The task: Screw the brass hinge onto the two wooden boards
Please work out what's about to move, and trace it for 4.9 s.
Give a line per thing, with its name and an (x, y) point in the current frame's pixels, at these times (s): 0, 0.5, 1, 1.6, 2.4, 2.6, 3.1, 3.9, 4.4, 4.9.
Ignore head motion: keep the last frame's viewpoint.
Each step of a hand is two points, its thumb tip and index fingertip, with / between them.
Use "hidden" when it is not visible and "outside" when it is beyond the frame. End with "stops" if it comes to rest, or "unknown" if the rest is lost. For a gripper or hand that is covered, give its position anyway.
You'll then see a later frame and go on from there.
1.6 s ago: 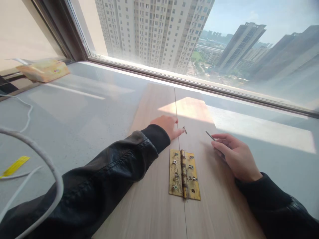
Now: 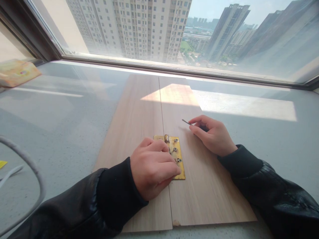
black-handled screwdriver: (193, 125) (193, 126) (194, 126) (195, 126) (195, 126) (194, 126) (194, 127) (197, 127) (233, 127) (225, 141)
left hand: (175, 167)/(178, 173) (174, 169)/(176, 177) (173, 166)/(175, 172) (177, 168)/(182, 174) (186, 175)/(187, 166) (187, 173)/(184, 168) (183, 174)/(191, 168) (183, 171)/(183, 173) (177, 158)/(177, 154) (167, 152)/(168, 155)
right hand: (191, 127)/(190, 125) (191, 127)/(189, 125) (191, 127)/(190, 126) (191, 126)/(189, 126) (190, 127)/(189, 125) (190, 127)/(189, 125) (190, 127)/(189, 126) (196, 131)/(196, 127) (228, 110)/(216, 119) unknown

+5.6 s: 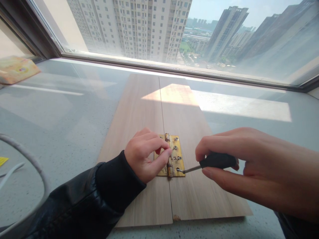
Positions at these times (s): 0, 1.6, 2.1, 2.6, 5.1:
black-handled screwdriver: (210, 162) hidden (204, 170) (203, 169) (197, 173)

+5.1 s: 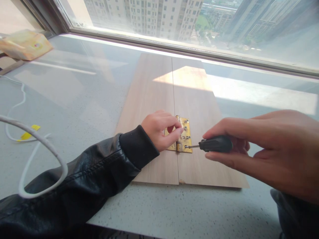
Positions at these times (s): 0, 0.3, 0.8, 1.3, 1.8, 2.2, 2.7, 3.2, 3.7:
black-handled screwdriver: (210, 145) (205, 138) (207, 142) (209, 146) (207, 138) (206, 141) (206, 146) (210, 142) (211, 143)
small metal screw: (187, 147) (187, 147) (187, 146) (187, 146) (187, 146) (187, 146) (187, 146) (190, 147) (194, 148)
left hand: (181, 129)/(180, 132) (182, 129)/(180, 132) (182, 129)/(180, 132) (181, 129)/(180, 133) (182, 129)/(179, 133) (182, 129)/(179, 133) (182, 129)/(179, 134) (212, 153)/(204, 136) (238, 166)/(214, 147)
right hand: (209, 148)/(211, 143) (195, 139)/(221, 145) unknown

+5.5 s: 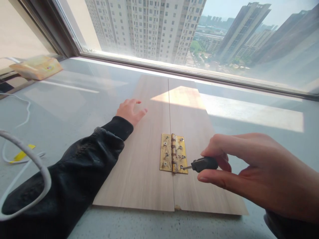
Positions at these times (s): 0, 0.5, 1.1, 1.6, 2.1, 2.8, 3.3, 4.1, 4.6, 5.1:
black-handled screwdriver: (201, 165) (200, 169) (199, 164) (201, 167) (198, 157) (198, 174) (199, 172) (201, 169) (194, 165) (193, 166)
left hand: (146, 109)/(141, 103) (151, 111)/(145, 101) (208, 180)/(205, 163) (210, 183)/(206, 174) (208, 174)/(197, 163) (203, 200)/(197, 174) (216, 190)/(204, 173) (203, 198)/(198, 166) (216, 188)/(196, 169) (210, 192)/(202, 178)
right hand: (199, 174)/(213, 169) (208, 178)/(195, 166) (202, 172)/(206, 170) (202, 167)/(215, 175) (193, 172)/(216, 165) (198, 195)/(201, 178) (210, 201)/(214, 180) (206, 182)/(204, 170) (199, 193)/(210, 168) (208, 177)/(180, 162)

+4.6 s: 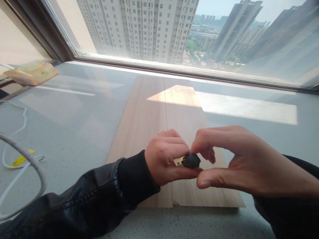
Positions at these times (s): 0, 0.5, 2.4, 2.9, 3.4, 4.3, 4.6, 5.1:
black-handled screwdriver: (189, 161) (189, 163) (195, 176) (198, 175) (194, 169) (194, 166) (193, 166) (195, 170)
left hand: (210, 182)/(192, 165) (206, 186)/(198, 174) (208, 188)/(190, 169) (208, 182)/(193, 171) (202, 181)/(197, 172) (205, 176)/(194, 164) (206, 179)/(195, 165) (203, 181)/(203, 164)
right hand: (193, 187)/(204, 163) (201, 172)/(175, 159) (200, 193)/(187, 176) unknown

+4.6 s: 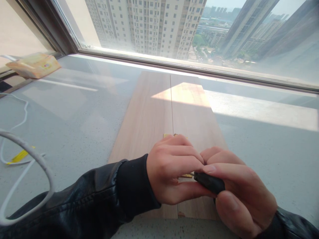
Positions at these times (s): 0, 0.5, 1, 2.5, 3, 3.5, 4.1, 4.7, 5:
black-handled screwdriver: (207, 181) (208, 184) (209, 183) (212, 183) (207, 191) (206, 178) (209, 188) (205, 178) (207, 187)
left hand: (223, 198)/(207, 178) (219, 200)/(217, 177) (225, 200)/(204, 177) (220, 197)/(203, 182) (216, 206)/(204, 179) (221, 197)/(205, 177) (213, 202)/(209, 186) (216, 196)/(209, 176) (212, 199)/(206, 187)
right hand: (213, 191)/(207, 170) (202, 182)/(213, 192) unknown

